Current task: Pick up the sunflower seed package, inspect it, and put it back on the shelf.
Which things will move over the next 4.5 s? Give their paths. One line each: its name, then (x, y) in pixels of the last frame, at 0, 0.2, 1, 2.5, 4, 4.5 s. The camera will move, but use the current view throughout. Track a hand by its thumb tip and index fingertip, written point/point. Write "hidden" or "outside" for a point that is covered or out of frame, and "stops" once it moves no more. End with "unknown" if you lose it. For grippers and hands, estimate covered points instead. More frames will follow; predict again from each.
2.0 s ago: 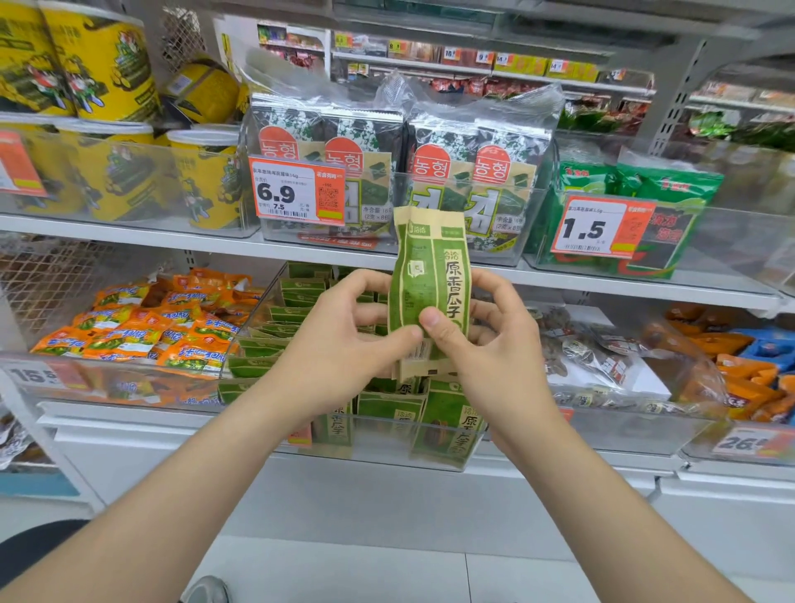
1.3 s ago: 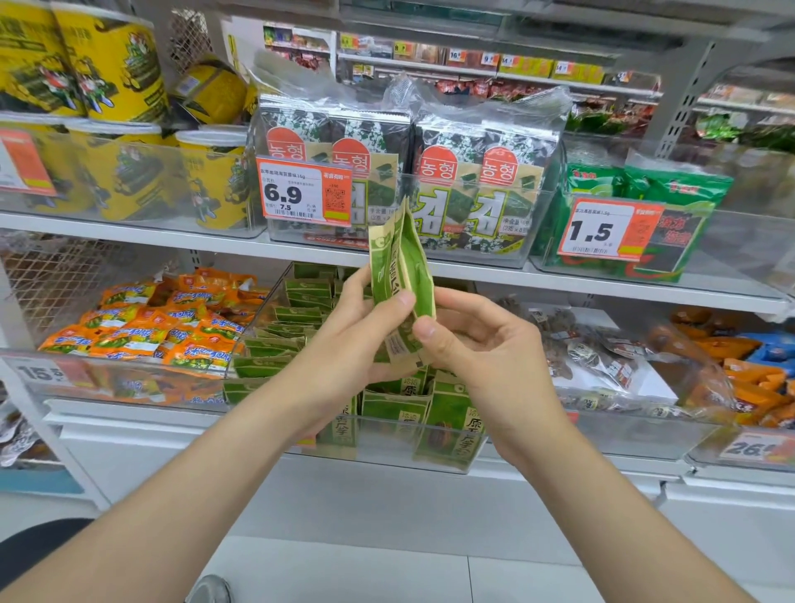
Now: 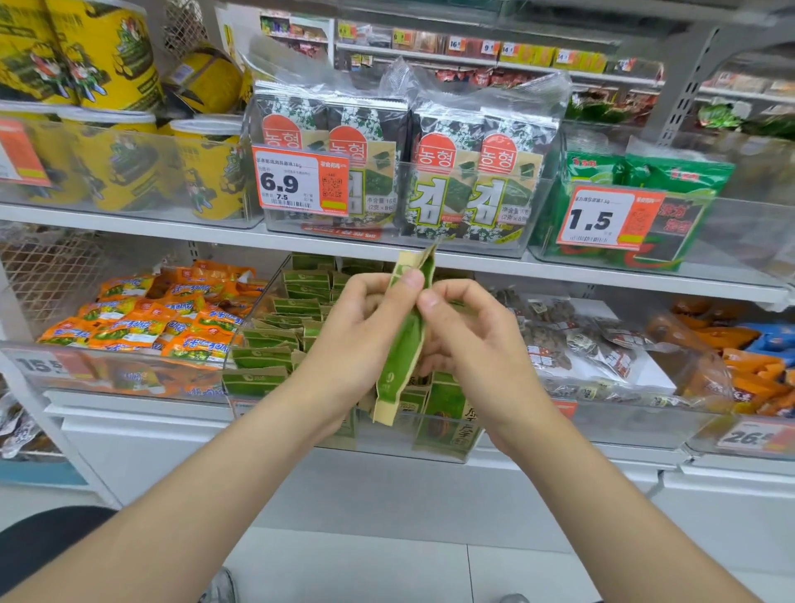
green sunflower seed packet: (404, 338) (414, 350) (430, 354) (417, 321) hidden hidden
left hand: (415, 276)/(408, 291) (410, 294)/(413, 301) (423, 317)/(401, 355) (393, 378)/(380, 374) (361, 377)/(373, 392) (407, 378)/(379, 404)
right hand: (424, 301)/(425, 312) (448, 295)/(429, 306) (446, 290)/(460, 303) (451, 296)/(445, 280) (403, 351)/(409, 346) (450, 265)/(446, 259)

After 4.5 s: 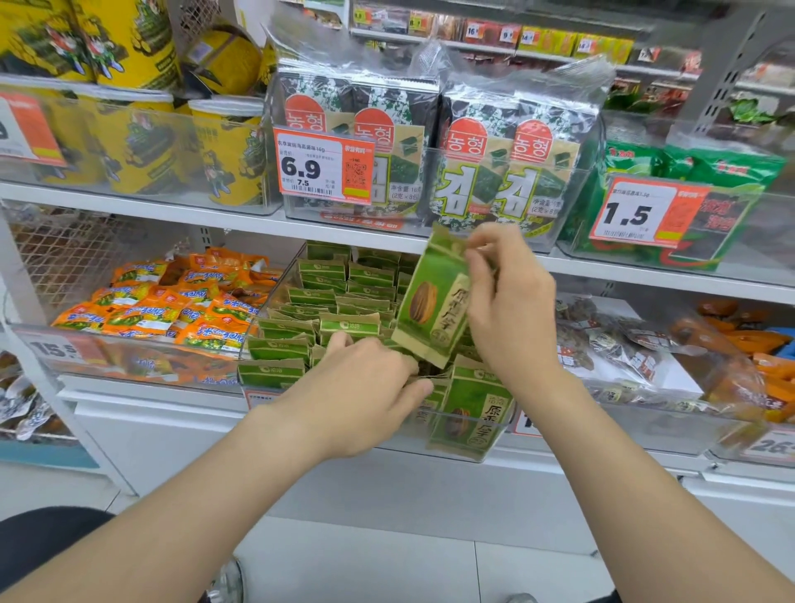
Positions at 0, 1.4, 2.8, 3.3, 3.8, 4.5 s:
green sunflower seed packet: (436, 297) (453, 306) (445, 270) (452, 277) (449, 271) (452, 262)
left hand: (430, 374)/(399, 401) (465, 263)/(455, 278) (446, 316)/(438, 263) (456, 325)/(455, 267) (427, 310)/(418, 240) (450, 282)/(461, 245)
right hand: (478, 259)/(474, 251) (477, 282)/(457, 292) (471, 291)/(457, 294) (467, 293)/(505, 261) (491, 282)/(467, 273) (463, 296)/(463, 255)

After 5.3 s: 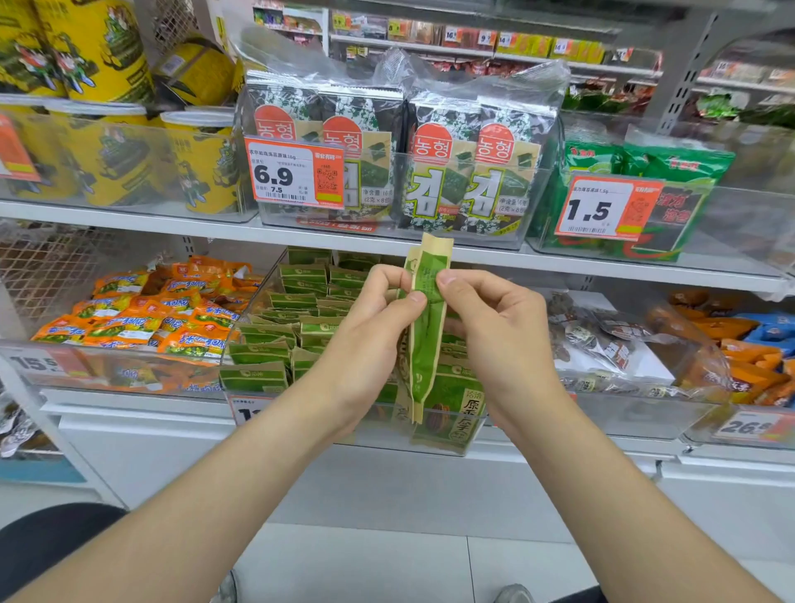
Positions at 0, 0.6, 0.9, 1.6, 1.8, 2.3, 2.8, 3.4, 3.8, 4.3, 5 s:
green sunflower seed packet: (424, 328) (418, 353) (435, 340) (430, 303) (406, 324) (394, 340) hidden hidden hidden hidden hidden
green sunflower seed packet: hidden hidden hidden hidden hidden hidden hidden (393, 326) (464, 277) (414, 282) (409, 307)
left hand: (426, 293)/(422, 296) (423, 296)/(429, 323) (423, 319)/(431, 314) (402, 364)/(370, 385) (402, 385)/(395, 382) (380, 354)/(386, 352) (387, 361)/(383, 336) (387, 364)/(382, 359) (365, 331)/(383, 337) (446, 275)/(407, 259) (415, 266)/(419, 285)
right hand: (446, 282)/(433, 284) (432, 299)/(452, 303) (446, 273)/(470, 293) (429, 324)/(449, 296) (416, 337)/(410, 310) (406, 327)/(416, 348) (402, 329)/(395, 328) (407, 298)/(413, 295) (518, 229)/(519, 227) (462, 241)/(443, 247) (442, 261)/(428, 270)

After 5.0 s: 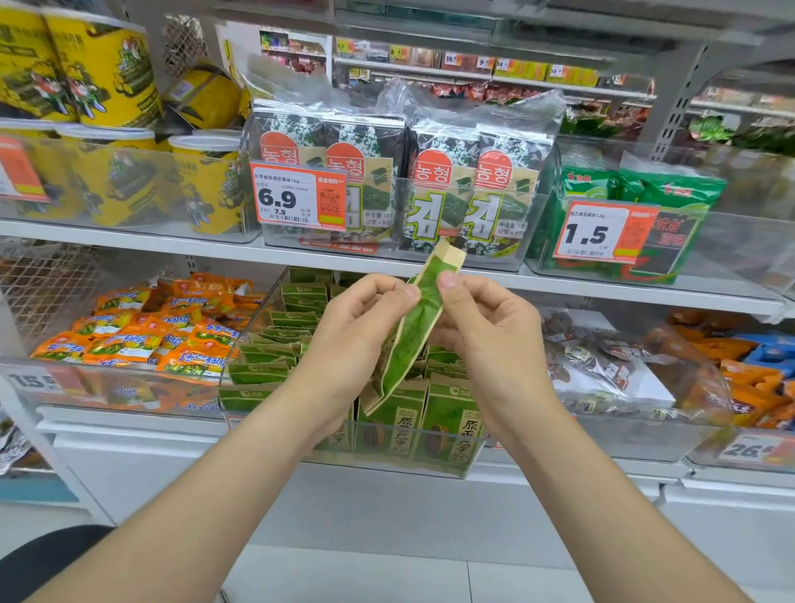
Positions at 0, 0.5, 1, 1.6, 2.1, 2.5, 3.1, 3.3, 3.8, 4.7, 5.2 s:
green sunflower seed packet: (410, 329) (398, 270) (413, 278) (416, 278) (415, 290) (413, 278) (413, 292) (406, 296) (418, 346) (422, 345) (437, 317)
left hand: (416, 290)/(420, 308) (409, 288)/(393, 290) (407, 328)/(387, 290) (416, 320)/(390, 288) (367, 278)/(390, 277) (388, 286)/(397, 256) (403, 343)/(404, 250) (403, 342)/(400, 262) (417, 312)/(414, 314) (435, 348)/(436, 320) (394, 318)/(371, 295)
right hand: (443, 284)/(429, 293) (424, 308)/(425, 317) (443, 291)/(422, 315) (442, 300)/(426, 324) (453, 314)/(437, 305) (432, 303)/(415, 301) (428, 323)/(393, 315) (415, 333)/(395, 306) (439, 292)/(426, 300) (441, 301)/(468, 302) (461, 295)/(464, 299)

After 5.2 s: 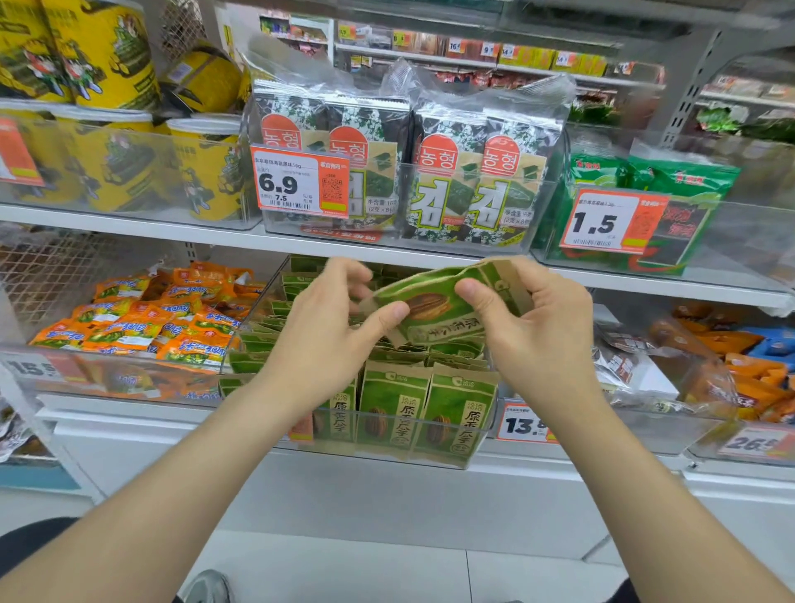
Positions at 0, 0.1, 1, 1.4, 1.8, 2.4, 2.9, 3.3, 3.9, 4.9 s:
green sunflower seed packet: (441, 306) (459, 288) (394, 344) hidden hidden hidden hidden hidden hidden hidden
green sunflower seed packet: hidden hidden hidden hidden hidden (399, 326) (457, 316) (431, 323) (429, 330) (424, 270)
left hand: (398, 306)/(373, 284) (384, 312)/(375, 317) (374, 366)/(386, 370) (389, 360)/(390, 365) (410, 354)/(392, 340) (401, 364)/(361, 399) (377, 284)/(386, 306) (394, 280)/(420, 271) (432, 280)/(429, 285) (437, 317)/(410, 291)
right hand: (466, 284)/(469, 287) (490, 266)/(496, 277) (413, 338)/(392, 337) (400, 350)/(387, 355) (404, 344)/(404, 339) (417, 294)/(421, 294) (517, 246)/(516, 238) (484, 250)/(470, 253) (459, 261)/(436, 302) (441, 296)/(434, 317)

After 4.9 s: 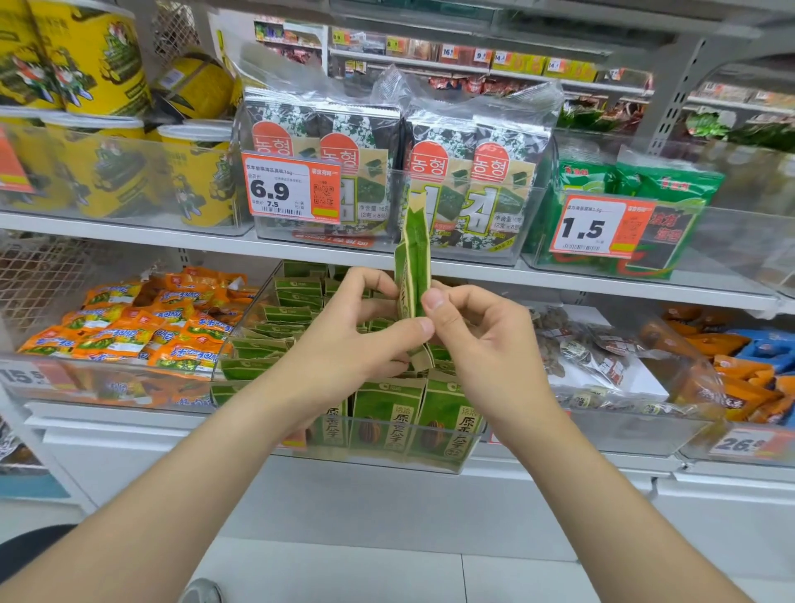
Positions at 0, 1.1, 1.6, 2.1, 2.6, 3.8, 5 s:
green sunflower seed packet: (414, 276) (409, 284) (417, 292) (410, 271) (399, 295) (423, 338) (425, 311)
left hand: (427, 323)/(400, 297) (402, 325)/(383, 266) (402, 324)/(410, 281) (402, 344)/(400, 249) (392, 325)/(401, 284) (415, 301)/(414, 304) (390, 323)/(393, 310)
right hand: (431, 302)/(424, 323) (438, 318)/(444, 311) (451, 314)/(430, 307) (415, 323)/(421, 320) (414, 344)/(416, 325) (433, 298)/(439, 267) (429, 311)/(426, 299)

